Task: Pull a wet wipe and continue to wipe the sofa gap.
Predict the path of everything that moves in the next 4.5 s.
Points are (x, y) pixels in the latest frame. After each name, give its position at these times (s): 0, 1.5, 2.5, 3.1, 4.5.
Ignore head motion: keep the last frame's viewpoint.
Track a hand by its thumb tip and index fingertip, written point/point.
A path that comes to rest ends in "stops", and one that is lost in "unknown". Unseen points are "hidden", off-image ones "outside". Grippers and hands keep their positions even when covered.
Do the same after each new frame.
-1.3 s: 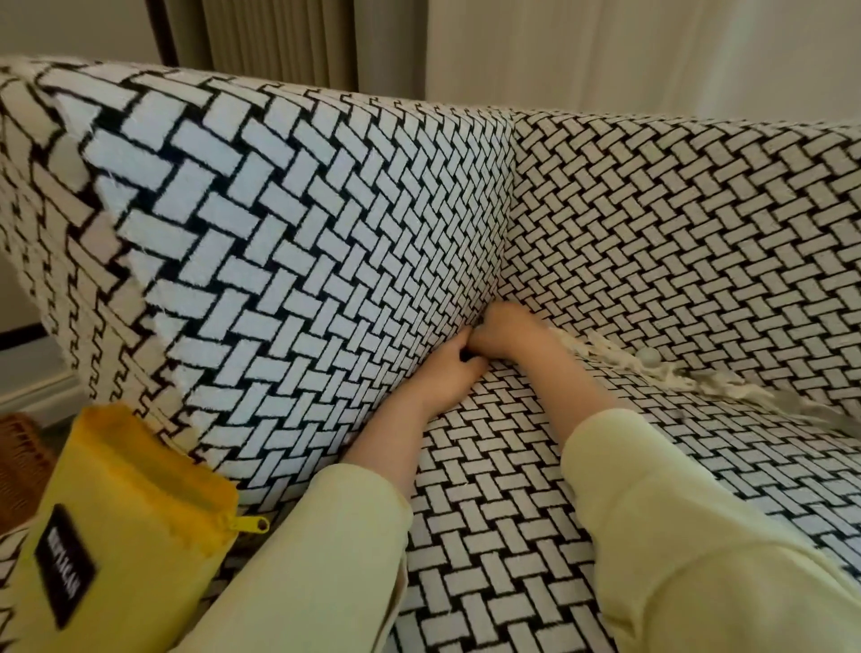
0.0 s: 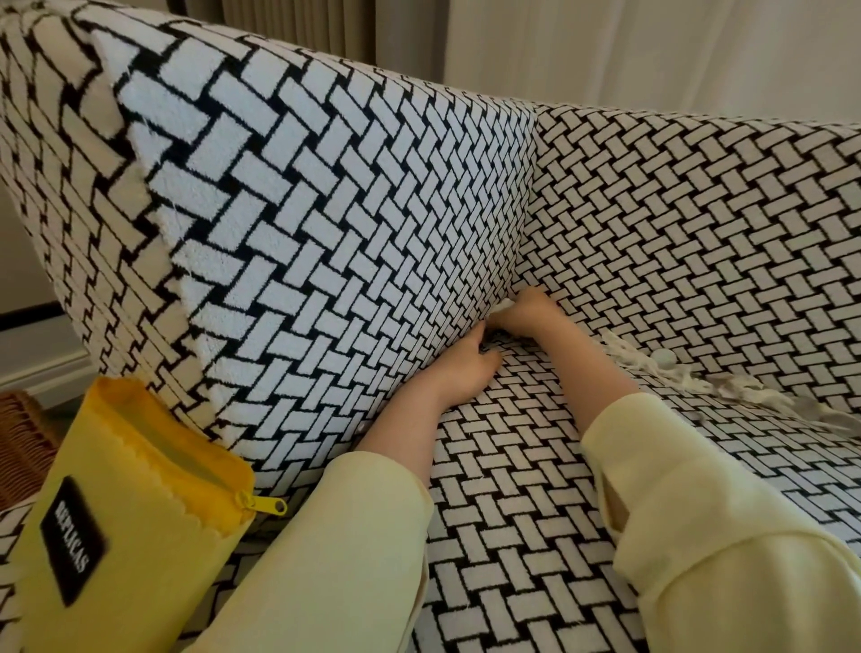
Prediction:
bunch of white paper scraps: hidden (544, 336) (575, 336) (581, 358) (593, 382)
left hand: (497, 351)/(482, 315) (536, 332)/(513, 304) (543, 350)/(550, 300) (564, 348)/(586, 314) (667, 376)/(615, 341)
right hand: (487, 322)/(506, 311) (566, 332)/(568, 337) (581, 312)/(570, 311) (580, 333)/(556, 320) (626, 329)/(617, 335)

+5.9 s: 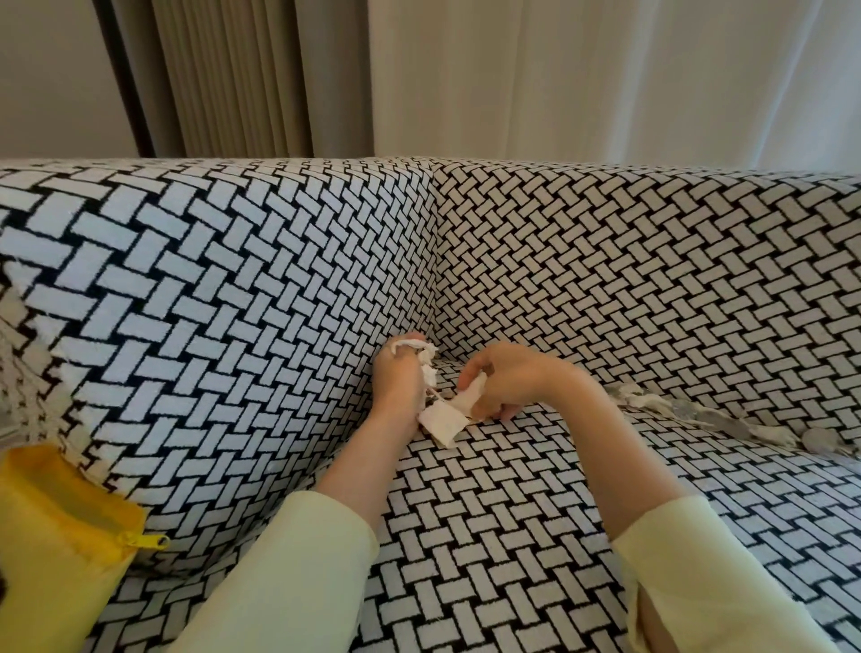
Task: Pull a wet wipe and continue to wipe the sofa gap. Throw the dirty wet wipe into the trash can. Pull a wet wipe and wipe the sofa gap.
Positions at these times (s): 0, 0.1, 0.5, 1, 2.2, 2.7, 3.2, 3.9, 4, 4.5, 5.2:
bunch of white paper scraps: (433, 388) (430, 389) (425, 402) (426, 428) hidden hidden hidden hidden hidden hidden hidden
left hand: (403, 351)/(426, 337) (399, 358)/(425, 337) (395, 381)/(410, 356) (402, 407)/(445, 393) unknown
right hand: (473, 414)/(453, 388) (491, 412)/(455, 367) (451, 391)/(436, 394) (461, 418)/(432, 418) unknown

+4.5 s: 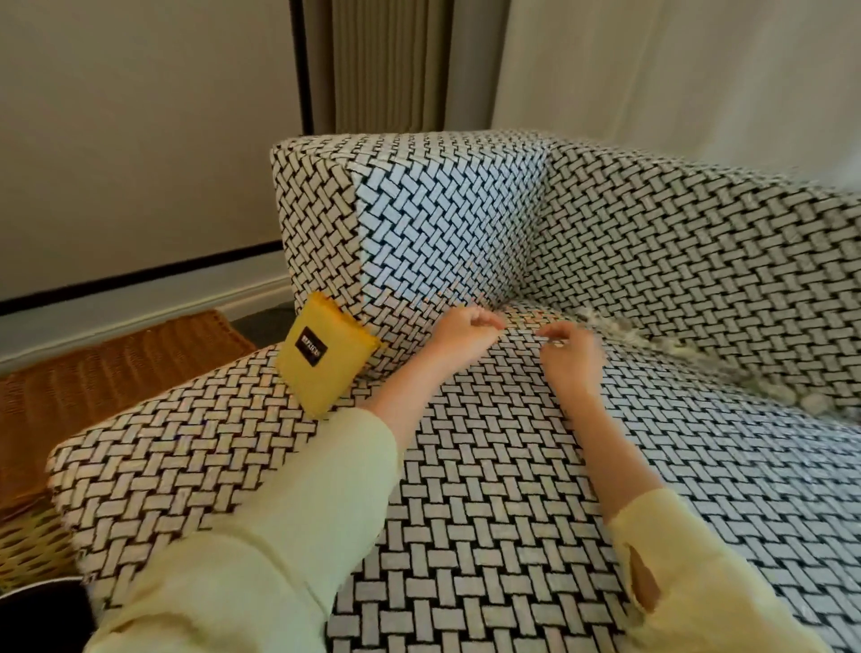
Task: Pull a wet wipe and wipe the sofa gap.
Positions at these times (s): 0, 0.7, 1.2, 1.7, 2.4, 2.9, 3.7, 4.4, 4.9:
left hand: (493, 334)/(511, 326) (532, 312)/(510, 291) (544, 304)/(526, 294) (548, 323)/(571, 314) (619, 326)/(609, 322) (640, 321)/(621, 334) (634, 318)/(631, 320) (616, 335)/(606, 336) (658, 328)/(669, 328)
right hand: (549, 347)/(536, 332) (561, 317)/(562, 313) (586, 305)/(582, 302) (612, 310)/(611, 310) (640, 326)/(632, 307) (654, 335)/(648, 348) (681, 331)/(670, 331) (674, 339)/(680, 339) (683, 331)/(656, 330)

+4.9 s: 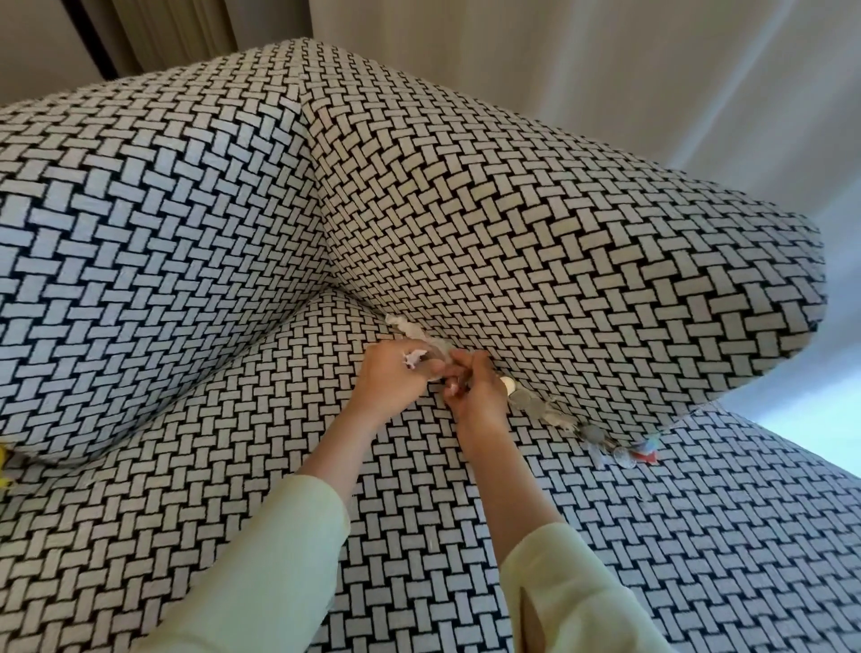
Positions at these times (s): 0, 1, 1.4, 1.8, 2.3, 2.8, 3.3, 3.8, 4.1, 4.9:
yellow zipper pouch: outside outside outside outside outside outside (10, 463) (5, 487) stops
small bunch of silver coins: (457, 380) (413, 354) (436, 378) (397, 380) (90, 445) (18, 446) outside hidden hidden hidden
left hand: (439, 359)/(450, 360) (394, 334)/(398, 323) (383, 348)/(390, 364) (341, 372)/(336, 341) outside outside outside (53, 396)/(62, 395) (249, 371)/(266, 344) (440, 402)/(383, 311)
right hand: (479, 351)/(446, 354) (438, 332)/(403, 320) (453, 353)/(415, 338) (422, 344)/(380, 339) (60, 414)/(33, 417) unknown

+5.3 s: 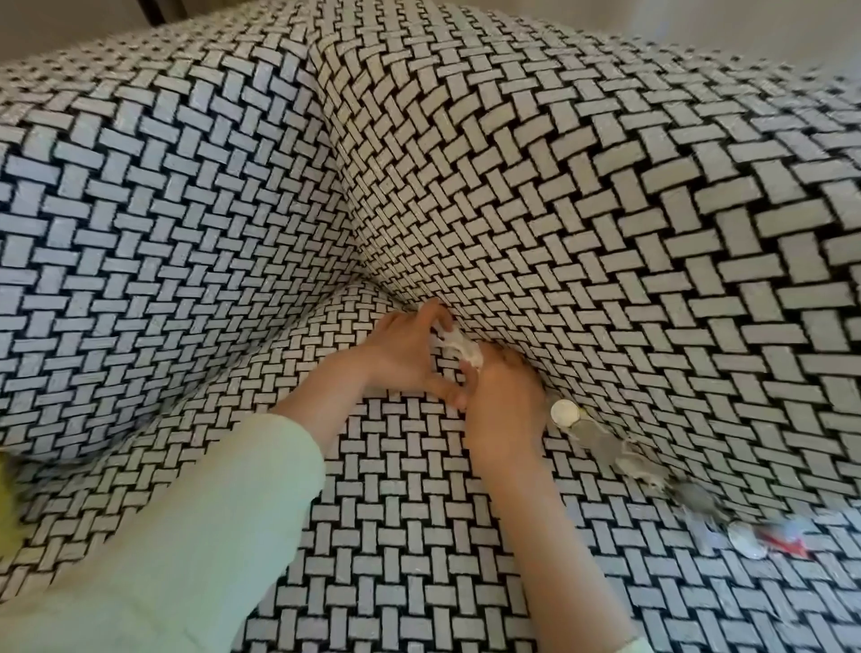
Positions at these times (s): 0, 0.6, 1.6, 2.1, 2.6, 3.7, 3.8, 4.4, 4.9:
wad of torn tissue and wrappers: (459, 346) (474, 349) (464, 339) (465, 336) (474, 343) (484, 365) (499, 383) (479, 403) (410, 374)
left hand: (468, 401)/(452, 327) (484, 364)/(476, 335) (449, 367)/(470, 376) (452, 343)/(503, 352) (478, 352)/(508, 358) (493, 316)/(496, 326) (519, 350)/(518, 363) (511, 437)/(486, 431) (422, 338)/(420, 338)
right hand: (465, 361)/(480, 343) (495, 360)/(479, 329) (478, 319)/(471, 367) (465, 337)/(456, 359) (470, 353)/(453, 317) (535, 406)/(504, 401) (522, 397)/(500, 396) (490, 415)/(491, 395) (517, 393)/(507, 392)

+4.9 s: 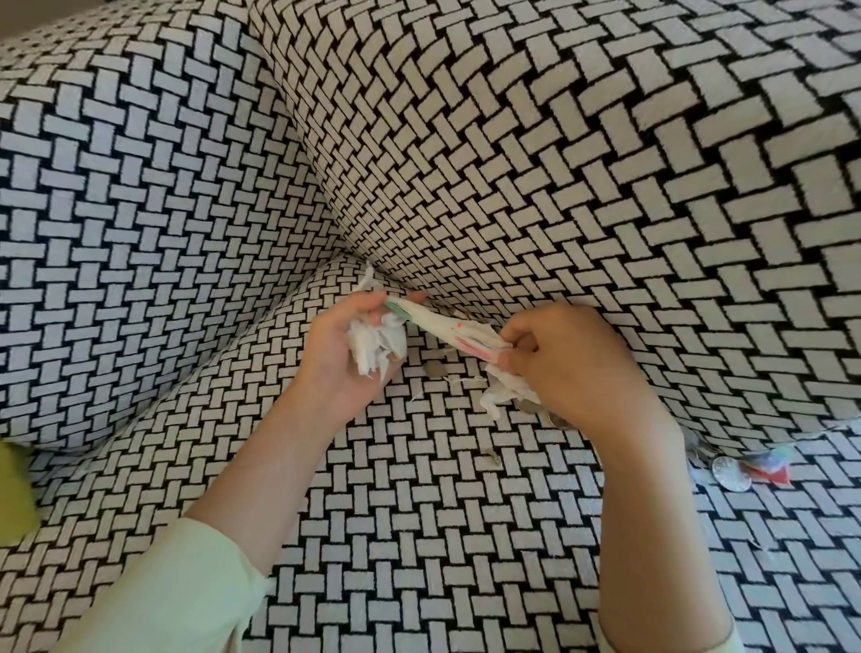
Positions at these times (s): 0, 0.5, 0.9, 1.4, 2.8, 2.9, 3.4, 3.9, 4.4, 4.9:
wad of torn tissue and wrappers: (381, 337) (378, 338) (428, 374) (431, 351) (498, 339) (496, 338) (475, 306) (493, 346) stops
left hand: (393, 301)/(392, 302) (397, 280)/(387, 307) (424, 386)/(423, 367) (439, 350)/(427, 319) (446, 301)/(438, 292) (444, 300)/(442, 297) (482, 294)/(494, 284) (450, 300)/(457, 281) (426, 327)/(419, 301) (429, 415)/(437, 365)
right hand: (494, 349)/(485, 349) (458, 347)/(447, 339) (420, 376)/(429, 369) (411, 310)/(410, 301) (512, 308)/(502, 310) (506, 308)/(495, 311) (468, 296)/(440, 295) (494, 299)/(499, 321) stops

